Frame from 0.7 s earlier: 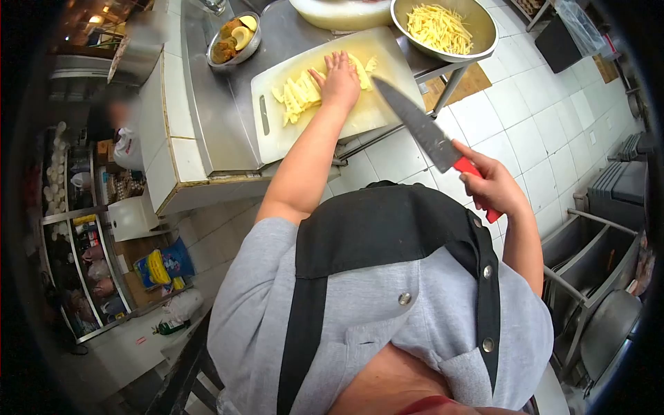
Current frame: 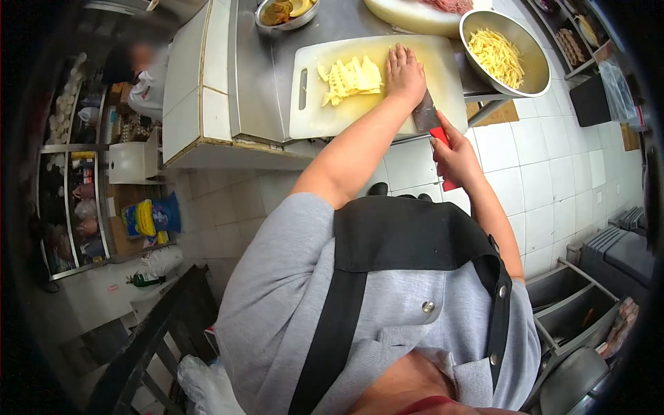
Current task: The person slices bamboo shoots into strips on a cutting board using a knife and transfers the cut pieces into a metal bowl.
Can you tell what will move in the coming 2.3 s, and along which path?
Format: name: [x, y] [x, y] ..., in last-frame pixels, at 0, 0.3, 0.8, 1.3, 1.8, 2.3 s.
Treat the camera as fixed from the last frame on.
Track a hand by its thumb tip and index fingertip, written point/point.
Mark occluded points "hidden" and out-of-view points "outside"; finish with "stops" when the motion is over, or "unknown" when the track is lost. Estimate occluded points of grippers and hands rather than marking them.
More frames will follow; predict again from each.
chef's knife with red handle: [427, 118] [396, 114] [376, 122] [405, 91] [380, 81] [372, 80]
left hand: [422, 66]/[407, 48] [382, 56]/[366, 40] [342, 73]/[328, 63] [328, 68]/[323, 56] [341, 74]/[329, 56] [352, 80]/[358, 72]
right hand: [434, 142]/[437, 114] [408, 143]/[408, 109] [395, 157]/[397, 124] [417, 118]/[419, 97] [390, 105]/[394, 83] [381, 102]/[389, 100]

